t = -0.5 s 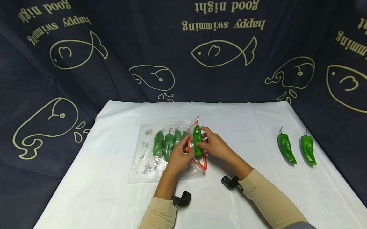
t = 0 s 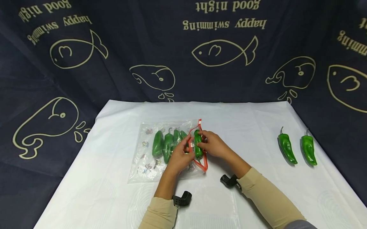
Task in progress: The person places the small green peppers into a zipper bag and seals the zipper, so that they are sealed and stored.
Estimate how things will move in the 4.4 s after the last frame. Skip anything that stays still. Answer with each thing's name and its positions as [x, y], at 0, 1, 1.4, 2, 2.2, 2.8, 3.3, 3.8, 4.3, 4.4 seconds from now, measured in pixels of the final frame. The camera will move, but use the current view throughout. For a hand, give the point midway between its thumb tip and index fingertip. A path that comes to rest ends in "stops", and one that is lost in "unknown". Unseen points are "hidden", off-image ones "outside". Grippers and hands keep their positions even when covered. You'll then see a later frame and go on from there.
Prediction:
right hand: [198, 139] [201, 136] [199, 137] [196, 139] [198, 139] [209, 133] [238, 130] [273, 130] [286, 134] [286, 134]

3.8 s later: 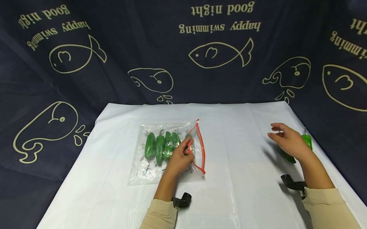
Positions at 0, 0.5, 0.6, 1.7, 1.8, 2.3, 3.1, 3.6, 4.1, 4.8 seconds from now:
small green pepper: [286, 152] [286, 152] [286, 152] [284, 148] [284, 148] [284, 148] [267, 138] [249, 140] [241, 140] [218, 140]
right hand: [271, 130] [283, 133] [284, 134] [284, 139] [284, 138] [285, 138] [268, 128] [251, 129] [242, 129] [219, 130]

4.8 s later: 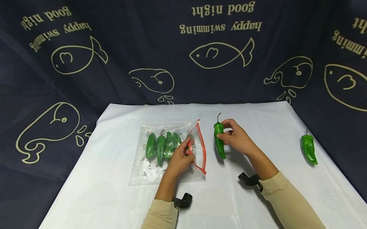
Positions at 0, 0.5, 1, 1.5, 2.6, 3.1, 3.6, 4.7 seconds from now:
small green pepper: [219, 140] [210, 140] [202, 142] [199, 148] [197, 148] [196, 148] hidden [188, 141]
right hand: [220, 130] [211, 131] [203, 132] [199, 139] [201, 139] [200, 141] [200, 141] [205, 137]

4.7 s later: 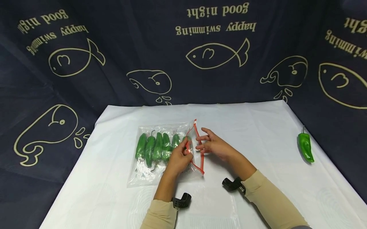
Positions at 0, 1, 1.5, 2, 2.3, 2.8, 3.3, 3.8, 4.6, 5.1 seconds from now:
right hand: [203, 137] [220, 134] [252, 134] [285, 134] [292, 137] [307, 140] [313, 138] [313, 141] [312, 139] [309, 138]

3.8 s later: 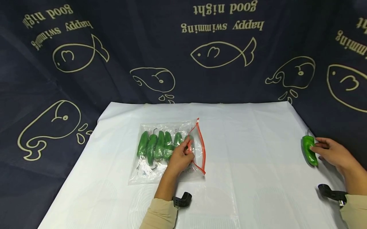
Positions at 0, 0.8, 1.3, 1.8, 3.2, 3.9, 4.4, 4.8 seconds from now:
small green pepper: [309, 150] [309, 150] [308, 149] [308, 150] [274, 134] [236, 132] [212, 139] [201, 143]
right hand: [319, 144] [317, 142] [314, 141] [312, 140] [277, 124] [239, 122] [214, 130] [201, 133]

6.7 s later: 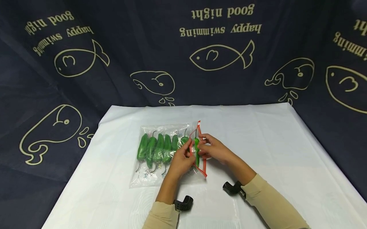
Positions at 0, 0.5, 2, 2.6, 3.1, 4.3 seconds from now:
left hand: [193, 148] [193, 149] [201, 154] [204, 162] [191, 147] [198, 124]
right hand: [198, 141] [200, 139] [202, 126] stops

